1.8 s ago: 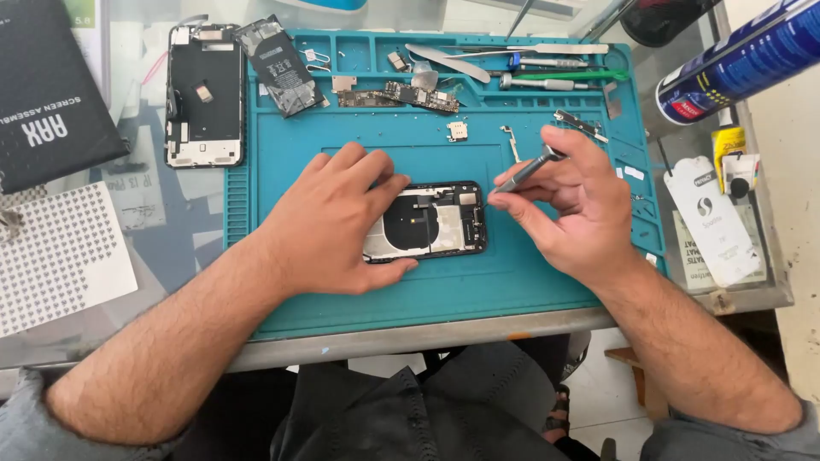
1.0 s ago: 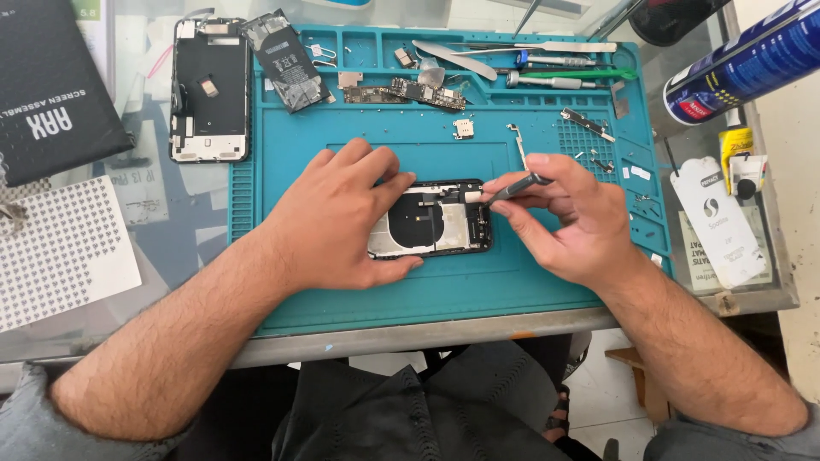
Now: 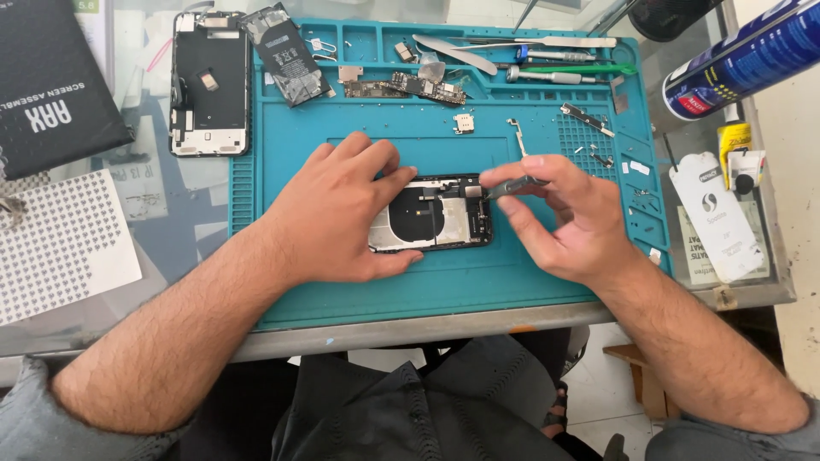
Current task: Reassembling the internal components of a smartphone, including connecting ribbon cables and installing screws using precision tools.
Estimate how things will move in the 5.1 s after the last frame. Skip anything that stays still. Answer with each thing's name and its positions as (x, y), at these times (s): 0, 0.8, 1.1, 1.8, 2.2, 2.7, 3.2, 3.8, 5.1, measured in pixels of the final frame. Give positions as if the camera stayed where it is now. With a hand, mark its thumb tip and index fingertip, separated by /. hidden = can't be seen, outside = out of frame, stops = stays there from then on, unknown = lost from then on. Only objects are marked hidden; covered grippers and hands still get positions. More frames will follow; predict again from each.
grey precision screwdriver: (512, 187) (515, 182) (517, 179) (518, 175) (537, 160) (623, 87) (615, 94) (633, 90) (530, 197)
right hand: (505, 202)/(521, 164) (513, 194)/(526, 154) (518, 196)/(532, 149) (513, 195)/(528, 146) (513, 190)/(560, 124) (597, 98)/(601, 85) (599, 101)/(607, 92) (623, 89)/(630, 82) (509, 214)/(552, 167)

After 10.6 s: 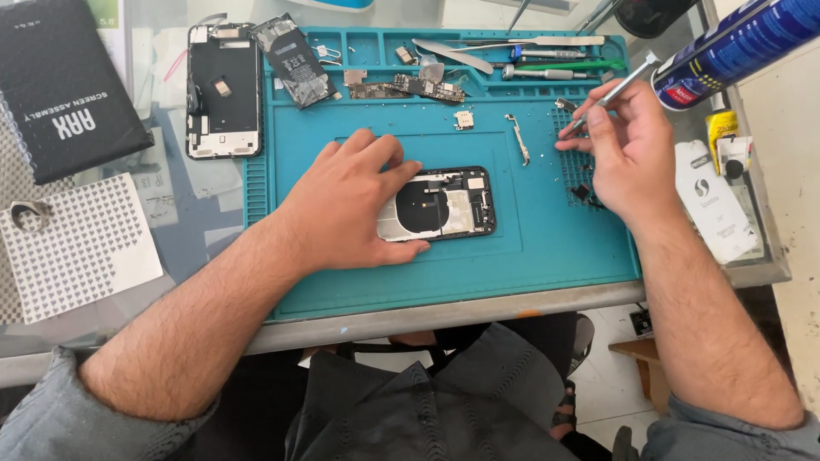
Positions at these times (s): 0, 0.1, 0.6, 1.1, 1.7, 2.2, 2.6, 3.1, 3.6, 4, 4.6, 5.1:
grey precision screwdriver: (607, 97) (607, 98) (617, 97) (604, 146) (532, 196) (515, 204) (514, 203) (517, 203) (523, 202) (527, 198) (541, 196) (643, 97)
right hand: (593, 109)/(590, 99) (594, 110)/(592, 99) (603, 106)/(604, 97) (571, 161)/(579, 137) (511, 215)/(559, 167) (494, 221)/(512, 188) (501, 217)/(526, 182) (501, 215)/(530, 183) (511, 224)/(543, 178) (515, 218)/(548, 174) (514, 217)/(574, 168) (607, 117)/(612, 95)

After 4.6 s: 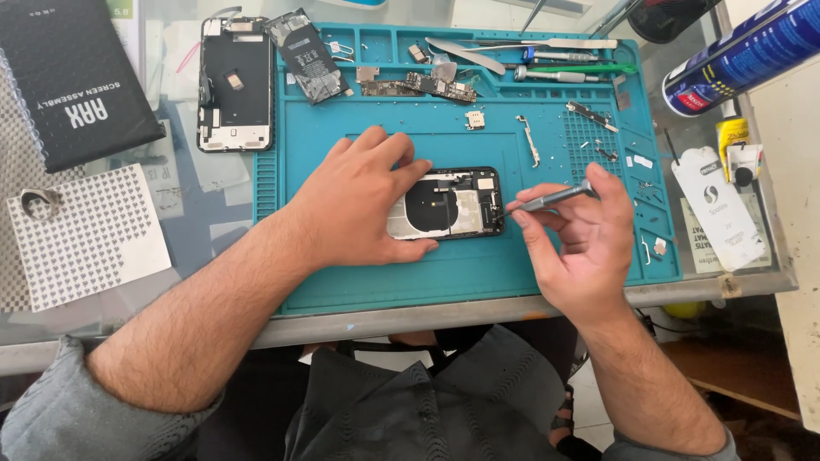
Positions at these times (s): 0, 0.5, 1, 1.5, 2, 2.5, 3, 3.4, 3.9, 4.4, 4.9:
grey precision screwdriver: (553, 199) (663, 103) (626, 114) (637, 114) (650, 112) (694, 111) (678, 32) (583, 8) (581, 14) (580, 14) (593, 3)
right hand: (524, 219)/(588, 171) (620, 121)/(626, 99) (593, 132)/(599, 123) (602, 128)/(610, 119) (615, 125)/(624, 113) (652, 118)/(658, 96) (644, 40)/(654, 24) (579, 3)/outside (584, 4)/(586, 5) (582, 3)/(588, 12) (583, 6)/(590, 4)

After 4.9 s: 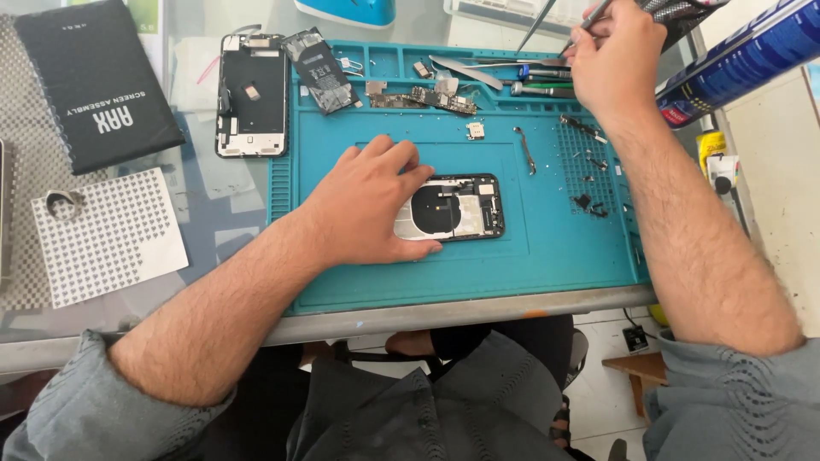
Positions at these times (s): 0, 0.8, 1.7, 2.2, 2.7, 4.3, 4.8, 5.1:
green plastic tool: (553, 86) (553, 86) (553, 86) (553, 86) (571, 85) (617, 43) hidden hidden
right hand: (576, 28)/(583, 26) (551, 77)/(544, 72) (512, 79)/(513, 79) (576, 22)/(582, 24) (605, 94)/(585, 82) (640, 57)/(631, 39) unknown

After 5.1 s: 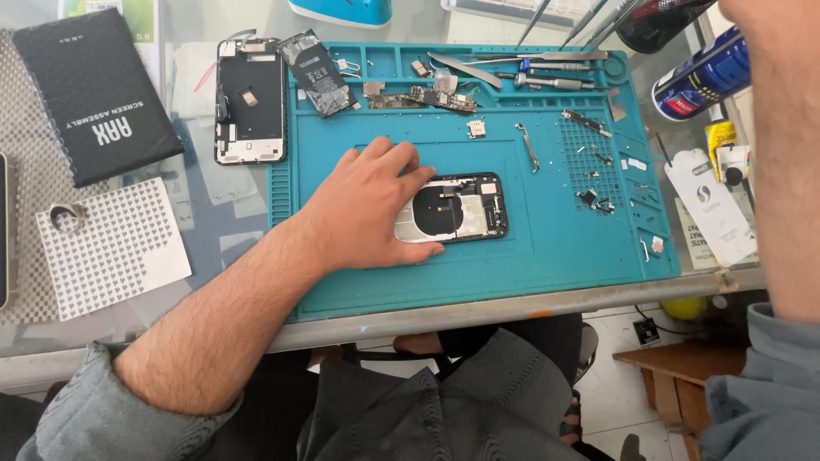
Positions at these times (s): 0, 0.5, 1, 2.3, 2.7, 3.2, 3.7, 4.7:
flat silver metal pry tool: (565, 55) (559, 55) (545, 54) (517, 205) stops

